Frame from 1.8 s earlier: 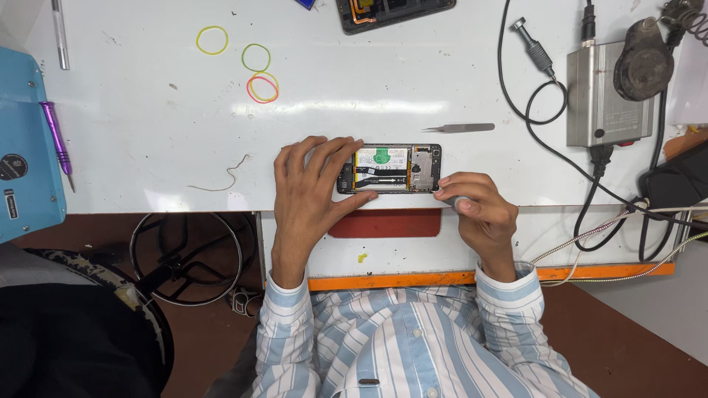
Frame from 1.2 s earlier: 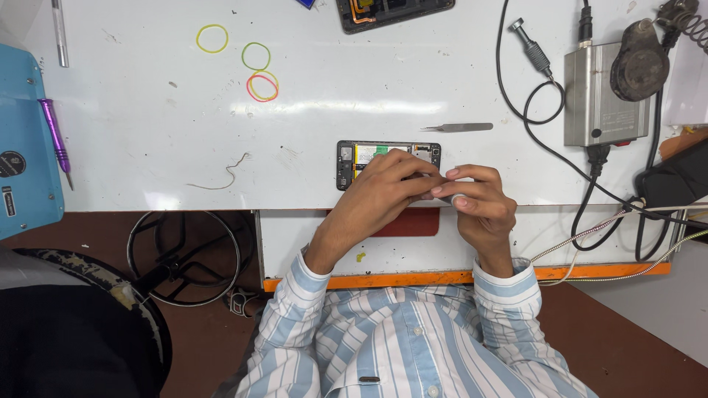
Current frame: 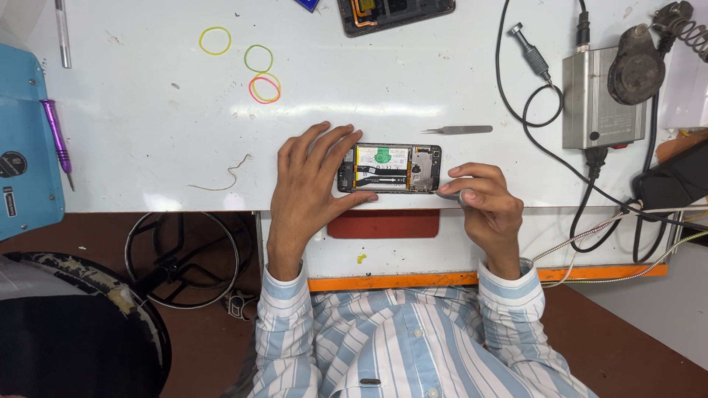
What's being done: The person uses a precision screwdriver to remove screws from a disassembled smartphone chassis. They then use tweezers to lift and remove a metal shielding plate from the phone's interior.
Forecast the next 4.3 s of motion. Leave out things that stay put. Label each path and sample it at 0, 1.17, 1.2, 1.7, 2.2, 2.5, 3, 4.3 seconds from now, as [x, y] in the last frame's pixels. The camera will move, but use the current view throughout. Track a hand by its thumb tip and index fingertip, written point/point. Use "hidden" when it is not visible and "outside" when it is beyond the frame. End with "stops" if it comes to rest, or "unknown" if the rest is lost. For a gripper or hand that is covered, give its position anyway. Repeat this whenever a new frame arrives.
opened smartphone chassis with battery: [389, 168] [388, 174] [389, 176] [391, 184] [395, 162] stops
grey precision screwdriver: [455, 196] [449, 197] [445, 200] [429, 208] [483, 182] [470, 186] [466, 189] [463, 176]
left hand: [377, 206]/[358, 136] [374, 207]/[353, 140] [374, 206]/[353, 140] [382, 222]/[390, 165] [403, 191]/[376, 135] [401, 190]/[371, 136] [404, 190]/[373, 136] [408, 188]/[376, 132]
right hand: [458, 188]/[465, 188] [450, 193]/[463, 190] [447, 196]/[460, 194] [436, 212]/[445, 197] [502, 187]/[525, 182] [481, 191]/[502, 185] [472, 196]/[489, 191] [479, 171]/[484, 168]

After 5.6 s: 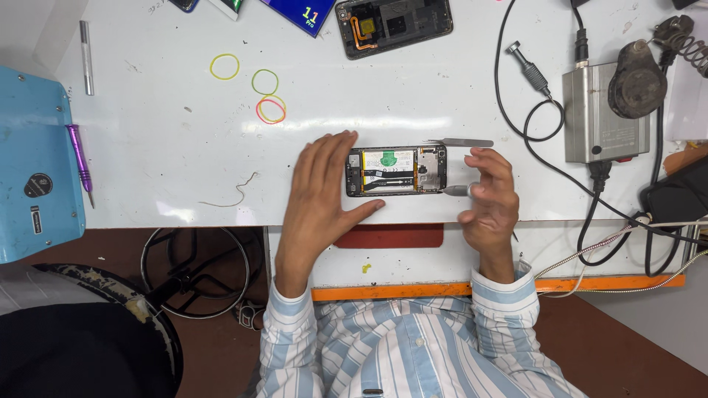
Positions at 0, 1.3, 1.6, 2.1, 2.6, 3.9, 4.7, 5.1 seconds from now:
opened smartphone chassis with battery: [396, 170] [397, 168] [398, 169] [396, 164] [398, 165] [439, 168] stops
grey precision screwdriver: [458, 190] [467, 183] [467, 182] [466, 174] [466, 175] [438, 184] [477, 176] [464, 184]
left hand: [381, 207]/[350, 135] [367, 199]/[346, 141] [367, 198]/[347, 143] [365, 194]/[346, 142] [368, 193]/[348, 141] [411, 208]/[393, 151] [389, 174]/[383, 165] [391, 176]/[388, 162]
right hand: [459, 217]/[477, 193] [468, 187]/[490, 174] [461, 186]/[489, 173] [473, 177]/[489, 163] [461, 184]/[486, 168] [432, 188]/[446, 165] [478, 177]/[509, 158] [461, 186]/[489, 166]

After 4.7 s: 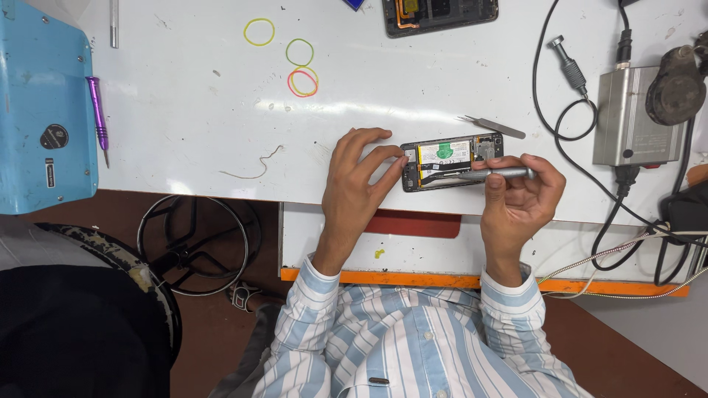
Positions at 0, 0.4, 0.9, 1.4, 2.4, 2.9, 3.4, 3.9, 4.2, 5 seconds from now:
grey precision screwdriver: [490, 174] [477, 180] [453, 190] [441, 189] [438, 189] [436, 189] [439, 193] [434, 193] [435, 193] [423, 196]
left hand: [402, 164]/[397, 154] [403, 166]/[401, 152] [386, 154]/[392, 137] [385, 161]/[400, 141] [426, 195]/[435, 180] [428, 197]/[430, 182] [385, 152]/[400, 133] [379, 148]/[393, 139] [375, 146]/[389, 139] [385, 102]/[369, 129]
right hand: [492, 174]/[525, 159] [473, 182]/[504, 165] [447, 196]/[470, 178] [436, 194]/[448, 178] [448, 206]/[413, 173] [422, 195]/[445, 187] [423, 214]/[451, 195] [418, 218]/[442, 193] [427, 187]/[440, 183] [419, 194]/[427, 191]

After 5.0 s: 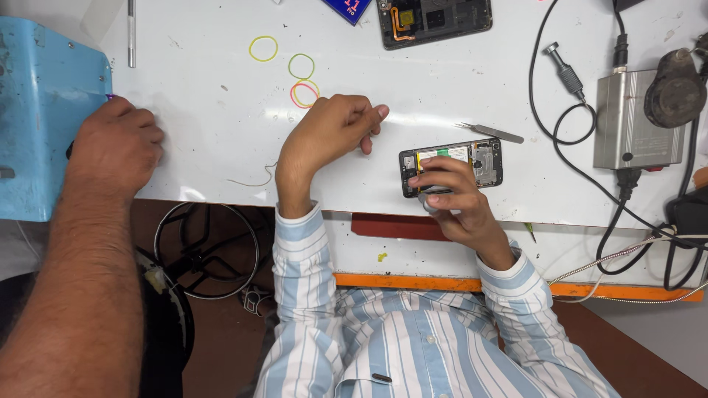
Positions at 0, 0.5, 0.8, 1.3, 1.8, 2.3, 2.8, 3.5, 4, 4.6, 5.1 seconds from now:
grey precision screwdriver: [428, 200] [435, 190] [434, 198] [439, 201] [436, 199] [441, 196] [437, 185] [444, 186] [458, 184] [478, 177] [459, 174]
left hand: [389, 109]/[374, 136] [361, 73]/[350, 110] [364, 76]/[351, 113] [373, 80]/[360, 111] [416, 195]/[427, 175] [424, 216]/[434, 181] [428, 201]/[432, 182] [393, 159]/[387, 156] [416, 205]/[415, 185] [408, 182]/[403, 169] [413, 168]/[411, 157]
right hand: [424, 199]/[431, 196] [436, 188]/[442, 182] [421, 204]/[441, 196] [422, 212]/[448, 199] [422, 221]/[444, 199] [426, 202]/[447, 191] [438, 182]/[440, 178] [436, 194]/[458, 176] [455, 190]/[485, 178] [479, 178]/[516, 169] [456, 179]/[487, 166]

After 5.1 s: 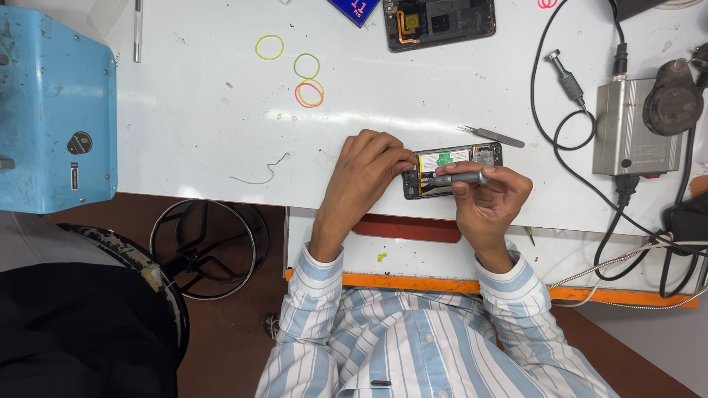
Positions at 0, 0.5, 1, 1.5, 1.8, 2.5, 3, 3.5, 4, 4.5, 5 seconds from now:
grey precision screwdriver: [458, 178] [449, 183] [448, 189] [440, 195] [437, 191] [435, 194] [433, 189] [437, 190] [436, 190] [431, 202] [432, 202]
left hand: [412, 171]/[410, 160] [400, 154]/[403, 145] [402, 153]/[405, 146] [411, 168]/[416, 158] [416, 192]/[428, 182] [425, 202]/[426, 185] [429, 202]/[431, 180] [428, 196]/[432, 184] [429, 201]/[436, 182] [427, 213]/[430, 182] [425, 219]/[416, 193]
right hand: [455, 183]/[486, 171] [444, 188]/[472, 175] [444, 193]/[468, 181] [421, 211]/[447, 192] [428, 189]/[443, 184] [421, 208]/[442, 193] [431, 182]/[434, 182] [432, 184]/[438, 183] [433, 186]/[438, 185] [425, 212]/[435, 201] [419, 211]/[439, 203]

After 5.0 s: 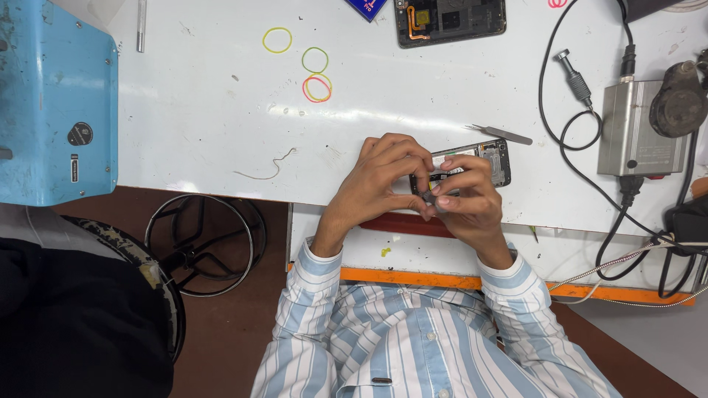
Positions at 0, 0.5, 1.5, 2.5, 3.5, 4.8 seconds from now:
grey precision screwdriver: [434, 200] [442, 194] [433, 189] [434, 189] [462, 165] [468, 160]
left hand: [426, 218]/[417, 192] [429, 207]/[440, 181] [413, 179]/[411, 183] [406, 160]/[406, 171] [404, 188]/[400, 188] [405, 170]/[403, 160]
right hand: [420, 209]/[442, 201] [431, 188]/[442, 183] [430, 183]/[438, 183] [426, 204]/[443, 187] [459, 171]/[488, 154] [465, 162]/[495, 147]

